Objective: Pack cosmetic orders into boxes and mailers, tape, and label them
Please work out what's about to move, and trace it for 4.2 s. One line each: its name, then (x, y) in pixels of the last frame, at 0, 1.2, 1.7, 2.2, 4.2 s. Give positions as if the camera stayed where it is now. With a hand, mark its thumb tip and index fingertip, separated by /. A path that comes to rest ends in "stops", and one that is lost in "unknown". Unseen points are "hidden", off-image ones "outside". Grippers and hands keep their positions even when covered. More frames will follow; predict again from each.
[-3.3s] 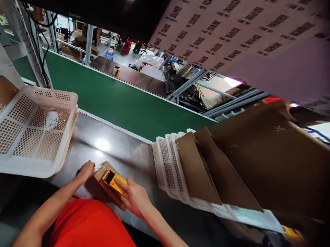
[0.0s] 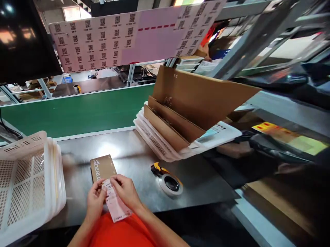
white printed shipping label: (115, 202) (107, 208) (107, 213) (104, 181) (121, 99)
white perforated plastic basket: (22, 187) (22, 187) (22, 187) (22, 187) (12, 193)
white label backing paper: hidden hidden hidden (91, 212) (63, 241)
right hand: (111, 179)/(107, 180) (107, 191)/(104, 194) (108, 197)/(107, 199) (111, 173)/(110, 169) (36, 164)/(36, 164)

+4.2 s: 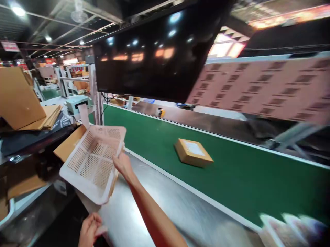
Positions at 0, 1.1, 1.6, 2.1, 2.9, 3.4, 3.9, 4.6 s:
white perforated plastic basket: (94, 160) hidden outside outside hidden hidden hidden hidden
brown Sbeauty cardboard box with slogan: (70, 144) hidden hidden (67, 162) outside outside outside outside

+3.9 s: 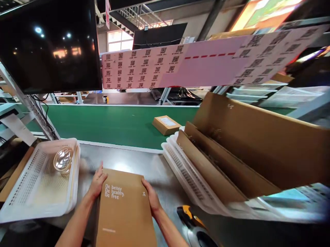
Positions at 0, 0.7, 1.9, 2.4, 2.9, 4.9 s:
yellow tape dispenser with tape roll: (196, 230) (196, 230) (141, 213) (143, 217) (135, 209) (188, 216)
brown Sbeauty cardboard box with slogan: (124, 208) (129, 211) (126, 212) (126, 219) (131, 218) (136, 208)
left hand: (108, 172)/(109, 167) (110, 204)/(114, 194) (115, 192)/(123, 200) (109, 183)/(110, 190) (114, 192)/(114, 198) (113, 212)/(116, 196)
right hand: (140, 179)/(134, 180) (153, 229)/(149, 209) (161, 231)/(140, 208) (154, 235)/(139, 210) (146, 223)/(134, 205) unknown

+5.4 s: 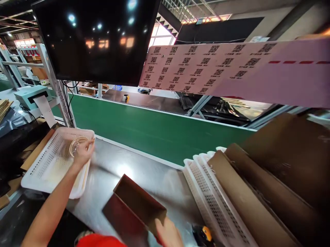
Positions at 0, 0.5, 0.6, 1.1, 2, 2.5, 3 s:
brown Sbeauty cardboard box with slogan: (139, 204) (140, 208) (140, 208) (135, 205) (133, 201) (132, 206) (141, 222)
round clear cosmetic container: (79, 147) (90, 142) (93, 141) (137, 203) (134, 204) hidden hidden
right hand: (156, 216)/(153, 220) (162, 206)/(168, 199) (158, 203)/(160, 190) (148, 218)/(147, 192) (144, 226)/(143, 212) (163, 219)/(165, 215) unknown

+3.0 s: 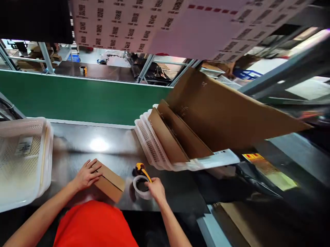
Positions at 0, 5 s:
brown Sbeauty cardboard box with slogan: (107, 180) (92, 167)
white printed shipping label: (24, 145) (71, 160)
left hand: (97, 177)/(103, 173) (72, 189)/(71, 184)

